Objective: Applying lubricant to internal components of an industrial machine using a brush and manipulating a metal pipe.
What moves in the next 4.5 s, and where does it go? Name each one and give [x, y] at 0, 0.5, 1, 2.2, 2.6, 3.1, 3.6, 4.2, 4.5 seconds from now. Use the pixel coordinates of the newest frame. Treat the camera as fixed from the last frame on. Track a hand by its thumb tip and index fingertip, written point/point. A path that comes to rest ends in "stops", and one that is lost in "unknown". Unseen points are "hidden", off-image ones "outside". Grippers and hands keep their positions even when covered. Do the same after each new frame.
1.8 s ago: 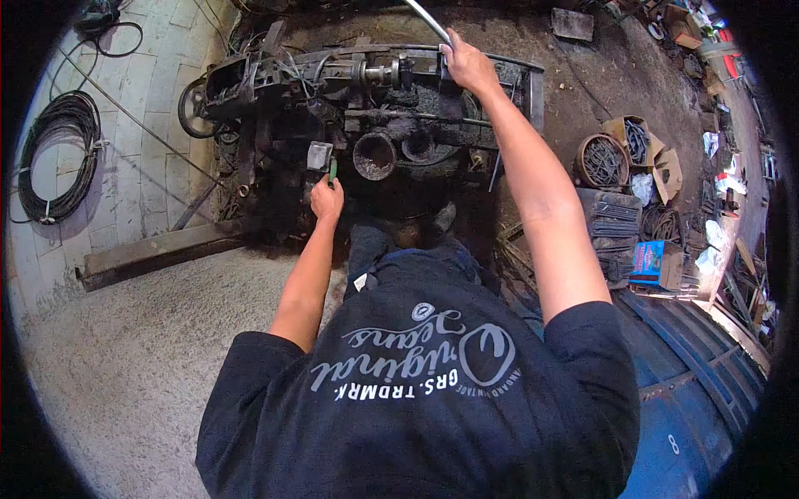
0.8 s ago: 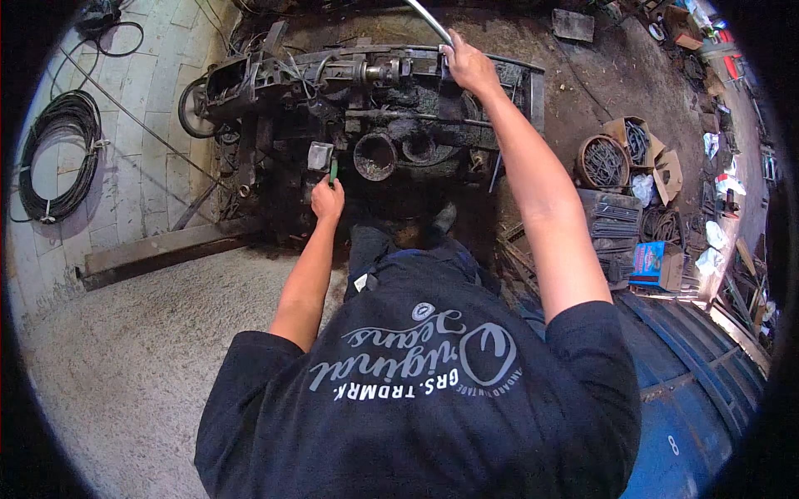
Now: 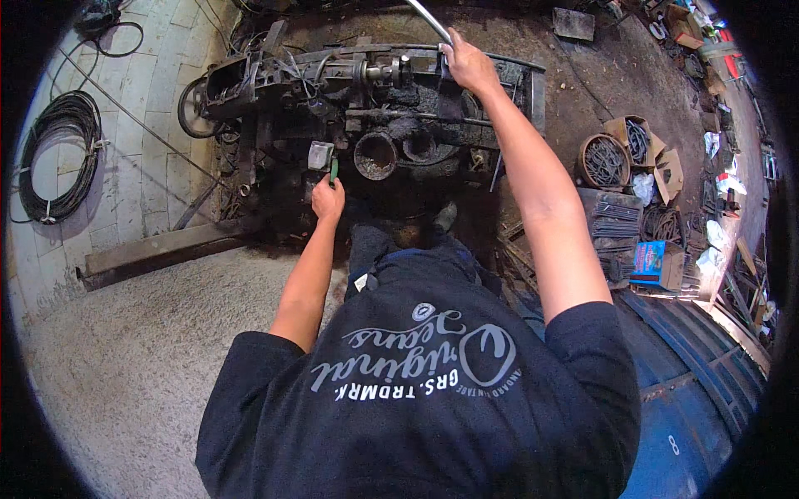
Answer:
long steel pipe lever: [431, 20] [428, 20] [428, 20] [428, 23] [429, 23] [430, 24] [434, 26] [445, 40] [449, 43]
left hand: [335, 179]/[329, 175] [335, 179]/[328, 175] [336, 179]/[328, 175] [335, 180]/[328, 176] [335, 180]/[327, 175] [336, 178]/[329, 177] [335, 179]/[328, 177] [339, 192]/[335, 194] [344, 196]/[340, 197]

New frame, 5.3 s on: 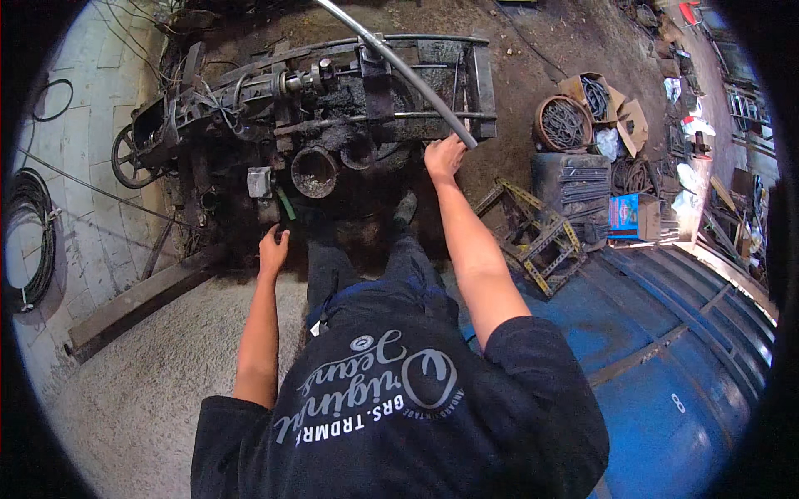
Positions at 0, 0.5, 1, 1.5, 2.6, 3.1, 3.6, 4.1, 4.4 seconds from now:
thin metal rod: [453, 100] [452, 155] [390, 177] [199, 131] [179, 119] [176, 117] [175, 117] [181, 124] [187, 116]
spoked metal pulley wheel: [135, 157] [135, 157] [135, 157] [150, 144] [158, 139] [163, 137] [158, 138] stops
left hand: [286, 231]/[276, 224] [233, 185]/[222, 174] [139, 158]/[136, 150] [124, 134]/[122, 132] [134, 128]/[137, 129] [138, 122]/[142, 129] [135, 129]/[139, 133] stops
right hand: [439, 143]/[452, 134] [449, 186]/[454, 178] [382, 212]/[392, 208] [200, 151]/[207, 143] [178, 136]/[188, 133] [172, 135]/[184, 129] [171, 136]/[182, 130] [184, 140]/[192, 138] [182, 114]/[193, 110]

